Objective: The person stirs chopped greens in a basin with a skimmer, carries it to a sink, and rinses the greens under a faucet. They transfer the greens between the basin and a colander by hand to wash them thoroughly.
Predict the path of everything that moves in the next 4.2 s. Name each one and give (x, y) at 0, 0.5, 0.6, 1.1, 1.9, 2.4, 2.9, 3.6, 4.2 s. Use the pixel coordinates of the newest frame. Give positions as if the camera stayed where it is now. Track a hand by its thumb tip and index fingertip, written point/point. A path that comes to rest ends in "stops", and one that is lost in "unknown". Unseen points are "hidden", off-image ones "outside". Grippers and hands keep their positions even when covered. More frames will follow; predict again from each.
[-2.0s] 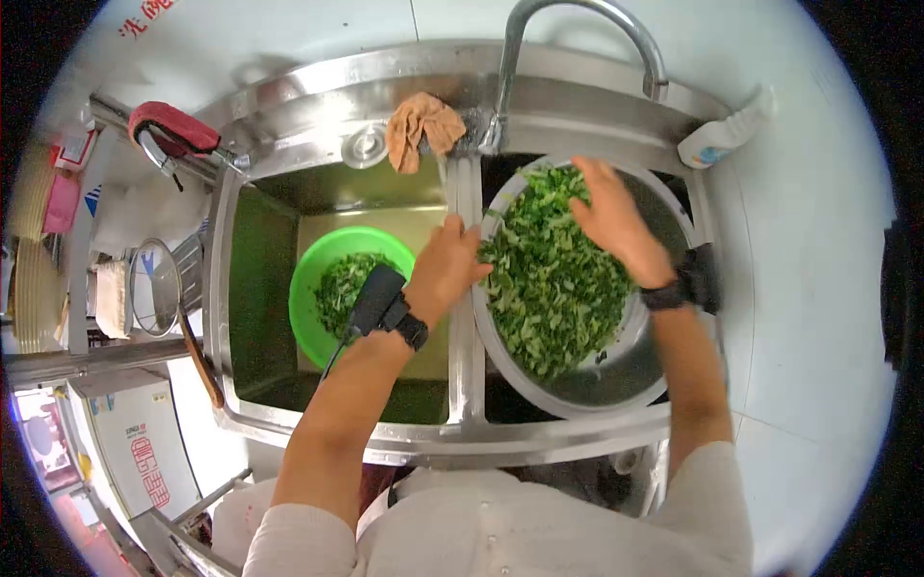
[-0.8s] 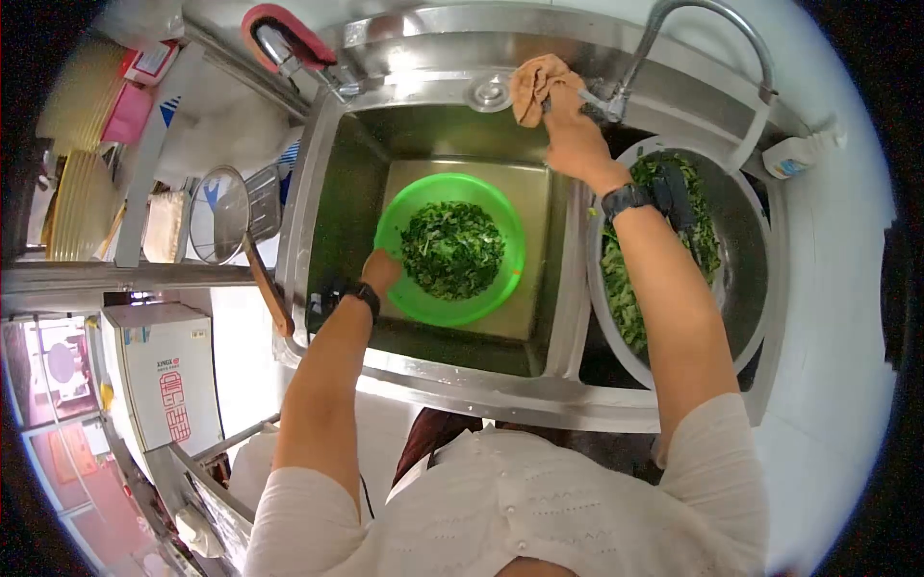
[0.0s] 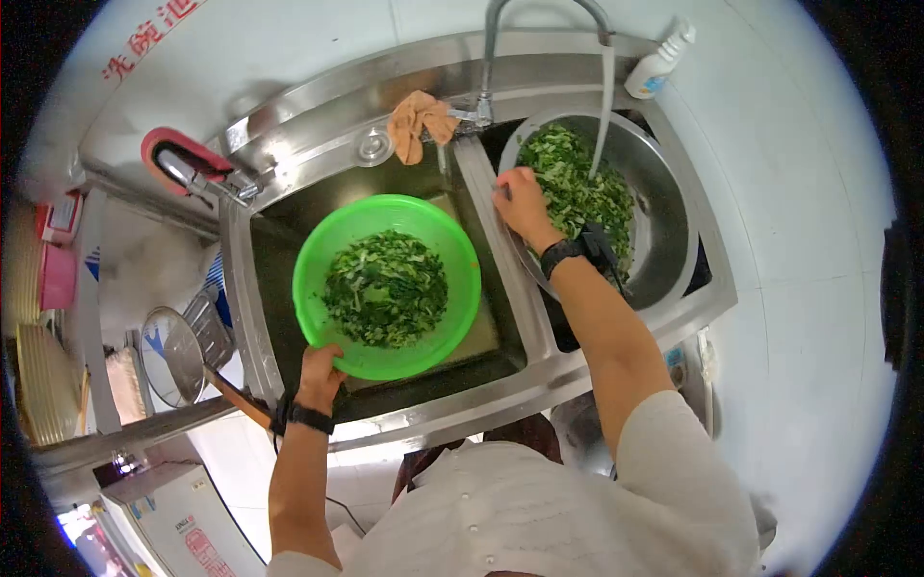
green plastic colander: (387, 287) (539, 246) (608, 232) (746, 212) (726, 213) (718, 195) (716, 196) (346, 312) (224, 355)
small batch of chopped greens: (384, 288) (534, 238) (601, 226) (757, 211) hidden hidden hidden hidden hidden
left hand: (341, 350)/(337, 333) (450, 358)/(439, 313) (525, 317)/(514, 283) (457, 360)/(451, 347) (397, 401)/(392, 392) (400, 406)/(396, 396) (397, 402)/(394, 389) (354, 416)/(342, 394) (279, 446)/(263, 435)
right hand: (498, 194)/(504, 181) (630, 298)/(613, 272) (666, 304)/(649, 283) (753, 296)/(781, 268) (741, 296)/(772, 269) (746, 275)/(773, 246) (721, 294)/(723, 275) (537, 314)/(524, 294) (509, 334)/(496, 320)

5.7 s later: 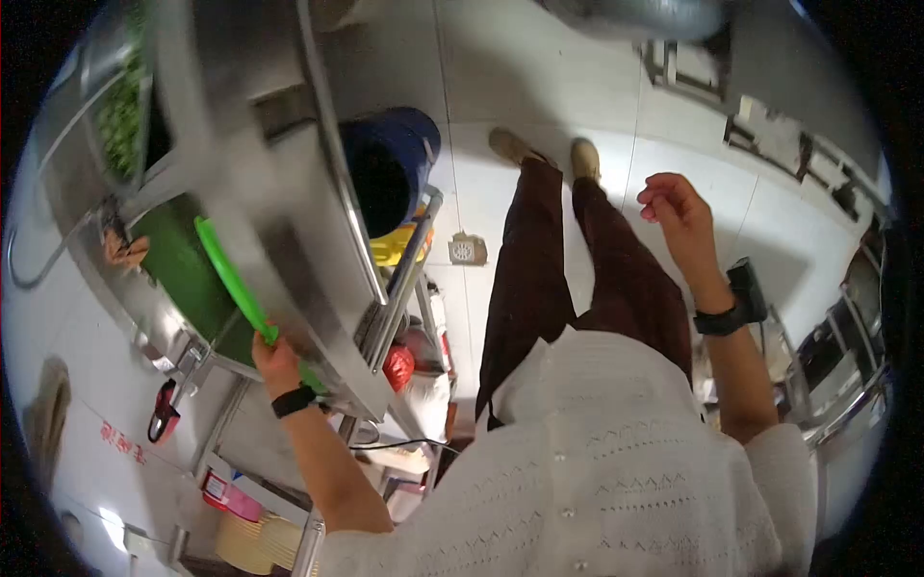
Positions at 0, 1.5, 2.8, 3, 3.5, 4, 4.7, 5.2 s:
green plastic colander: (234, 280) hidden (246, 274) (262, 271) (270, 249) stops
large batch of chopped greens: (121, 115) (121, 115) (121, 115) (121, 115) (129, 117) (130, 108) (140, 94) (158, 82)
left hand: (272, 333)/(270, 321) (279, 327)/(271, 328) (264, 351)/(266, 356) (270, 342)/(275, 346) (249, 326)/(237, 333) (231, 307)/(224, 307) (224, 304)/(220, 299) (232, 296)/(229, 292)
right hand: (661, 195)/(651, 185) (500, 181)/(496, 181) (81, 273)/(79, 264) (75, 169)/(69, 177) (148, 77)/(138, 114) (124, 64)/(119, 74) (121, 55)/(118, 73) (143, 57)/(152, 55)

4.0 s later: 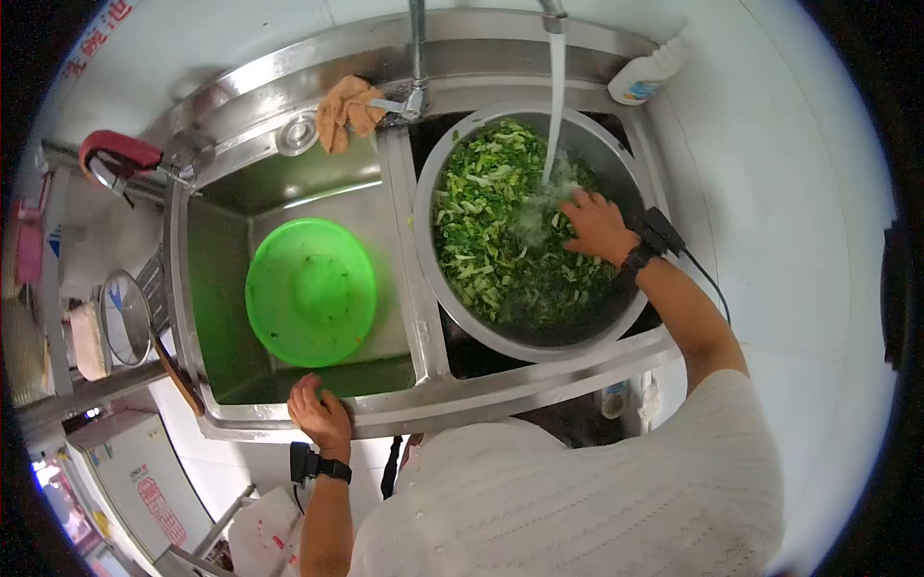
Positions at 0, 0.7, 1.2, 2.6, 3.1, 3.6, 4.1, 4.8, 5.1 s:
large batch of chopped greens: (517, 224) (522, 225) (518, 227) (522, 251) (525, 237) (529, 240) stops
left hand: (321, 395)/(315, 382) (325, 395)/(326, 387) (329, 393)/(329, 387) (333, 397)/(334, 393) stops
right hand: (566, 255)/(563, 217) (580, 231)/(565, 200) (557, 233)/(552, 213) (505, 288)/(472, 279) (500, 220)/(506, 193) (564, 303)/(581, 257) (482, 267)/(516, 245) (522, 269)/(507, 260) (574, 259)/(568, 231)

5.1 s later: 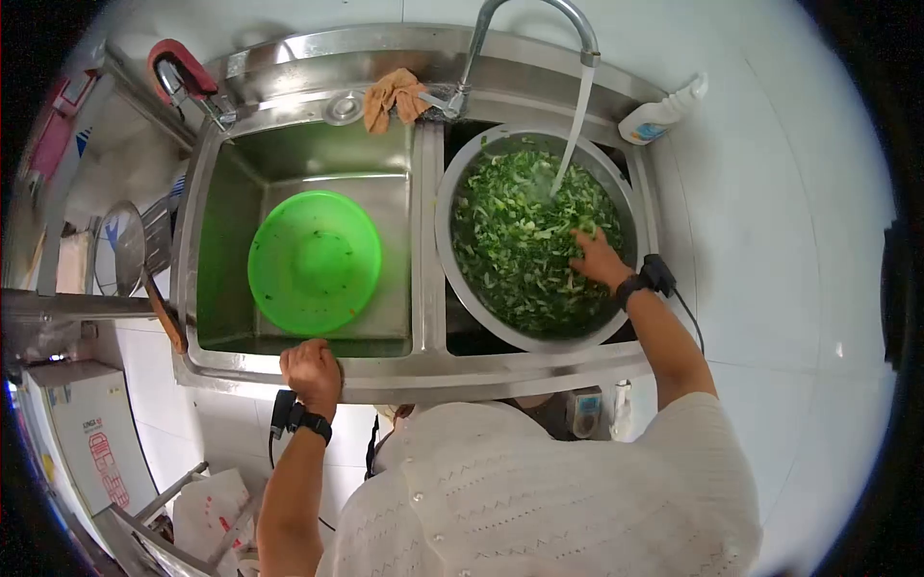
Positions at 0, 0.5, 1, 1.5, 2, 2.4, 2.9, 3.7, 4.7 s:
right hand: (572, 262)/(570, 235) (515, 278)/(506, 245) (448, 201)/(451, 190) (487, 175)/(488, 166) (497, 168)/(510, 159) (507, 270)/(496, 261) (542, 229)/(563, 203) (576, 286)/(580, 246) (564, 309)/(550, 269)

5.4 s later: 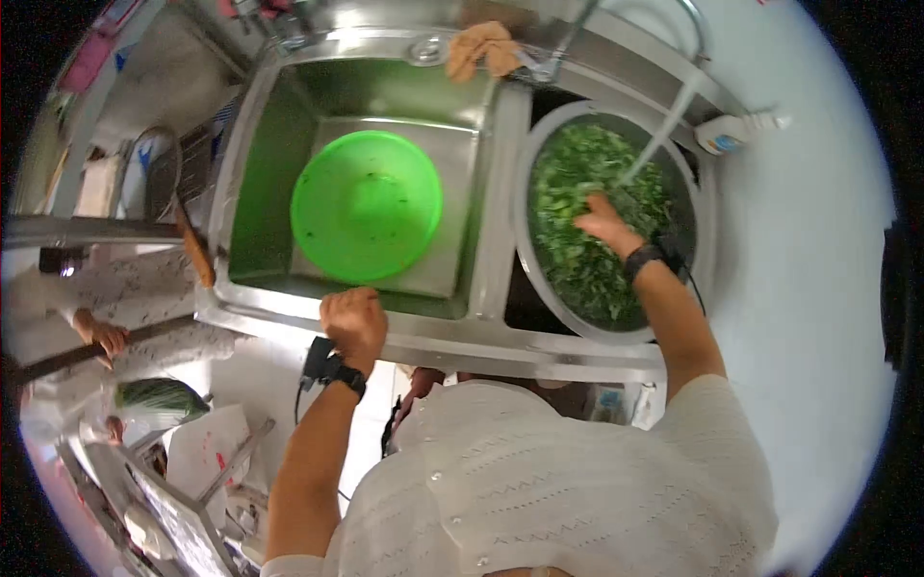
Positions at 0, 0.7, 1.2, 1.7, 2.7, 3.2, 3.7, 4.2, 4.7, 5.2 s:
right hand: (577, 222)/(582, 200) (623, 234)/(617, 212) (617, 259)/(615, 244) (553, 228)/(563, 190) (590, 198)/(596, 180) (556, 235)/(543, 219) (636, 237)/(631, 206) (588, 204)/(605, 199) (594, 269)/(589, 244) (642, 218)/(663, 187)

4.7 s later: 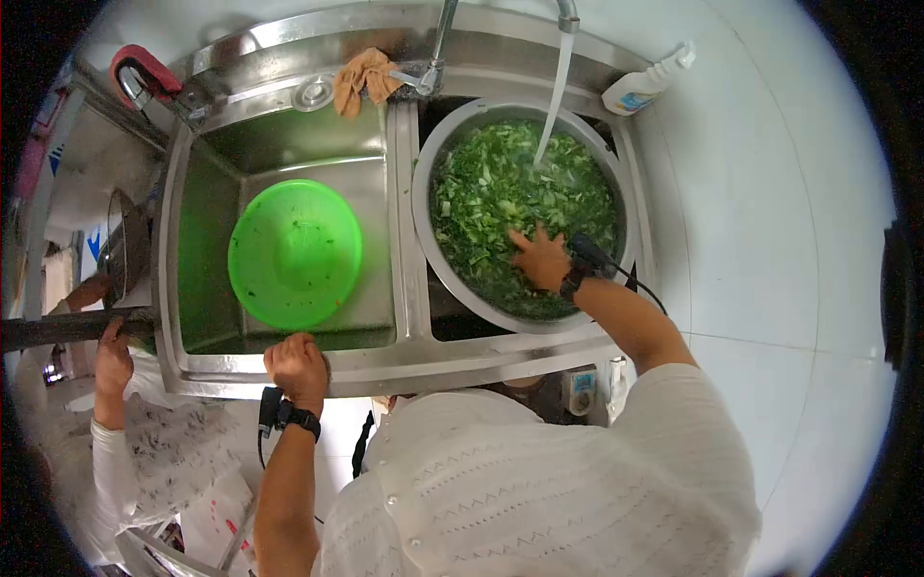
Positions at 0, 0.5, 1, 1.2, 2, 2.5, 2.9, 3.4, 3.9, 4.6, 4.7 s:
left hand: (303, 345)/(306, 340) (303, 343)/(306, 339) (303, 342)/(305, 342) (304, 344)/(307, 342) (319, 300)/(319, 289) (465, 118)/(456, 105) (514, 187)/(513, 195) (517, 197)/(507, 199) (490, 218)/(489, 221) (515, 253)/(510, 258) (523, 252)/(520, 252)
right hand: (523, 261)/(513, 238) (557, 198)/(575, 161) (499, 215)/(499, 199) (512, 217)/(504, 190) (518, 226)/(538, 208) (571, 207)/(589, 195) (549, 207)/(542, 194) (540, 249)/(537, 209) (536, 262)/(530, 230) (554, 293)/(561, 273) (552, 292)/(559, 277)

